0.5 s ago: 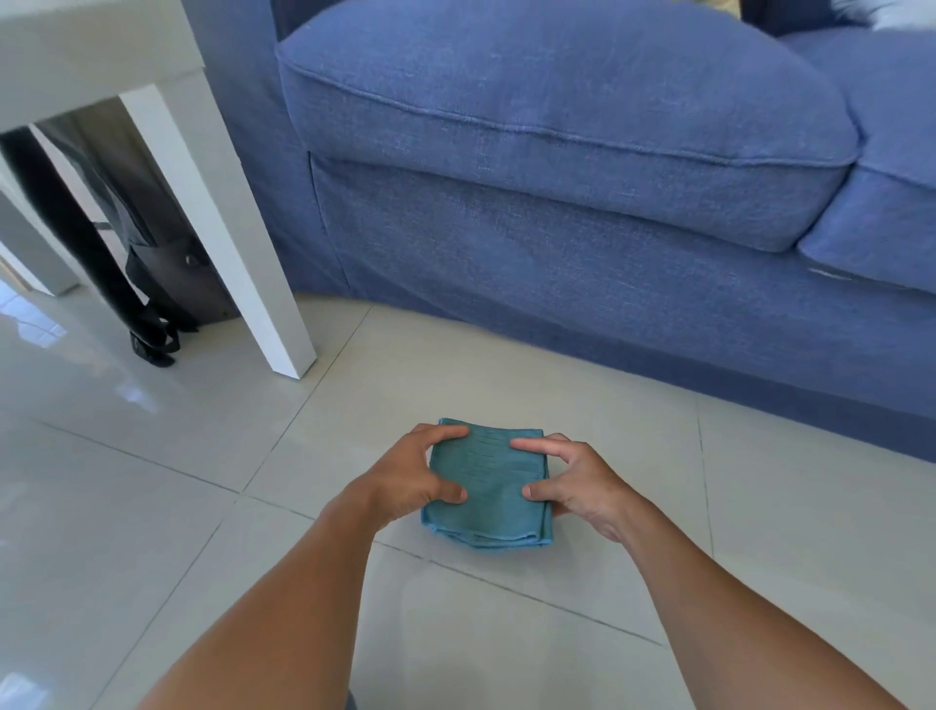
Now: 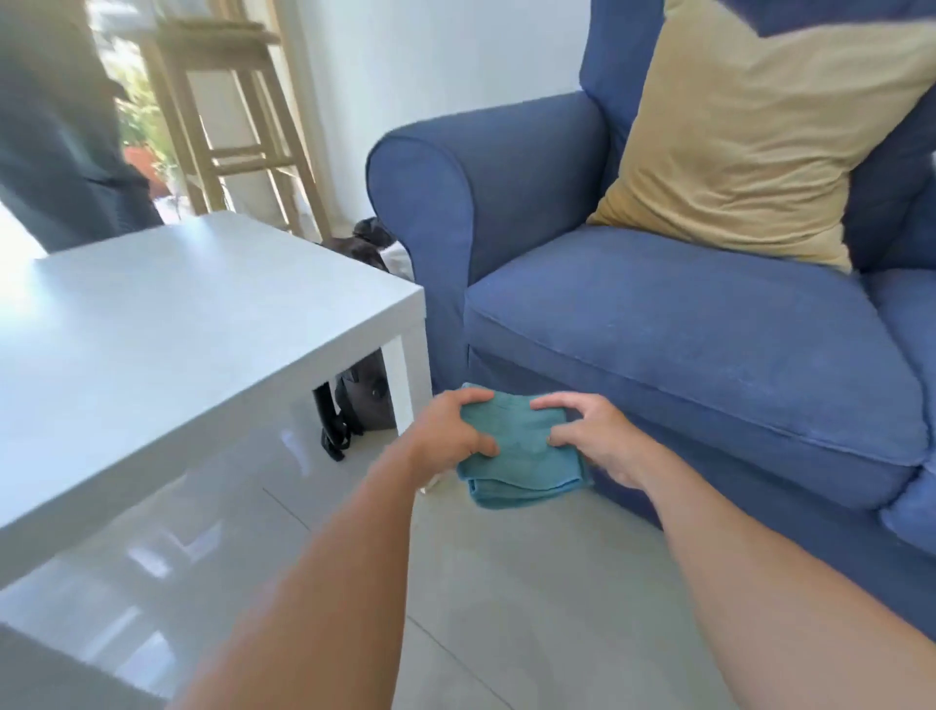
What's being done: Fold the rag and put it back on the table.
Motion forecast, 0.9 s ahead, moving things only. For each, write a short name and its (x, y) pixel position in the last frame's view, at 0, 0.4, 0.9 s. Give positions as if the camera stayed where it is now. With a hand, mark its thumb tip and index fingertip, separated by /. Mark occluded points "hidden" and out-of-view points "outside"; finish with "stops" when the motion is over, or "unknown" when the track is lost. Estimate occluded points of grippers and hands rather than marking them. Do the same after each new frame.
folded teal rag: (521, 447) (324, 273) (156, 352)
left hand: (499, 452)/(495, 396) (287, 274)/(272, 225) (108, 380)/(90, 341)
right hand: (550, 449)/(530, 414) (360, 264)/(328, 230) (201, 331)/(165, 321)

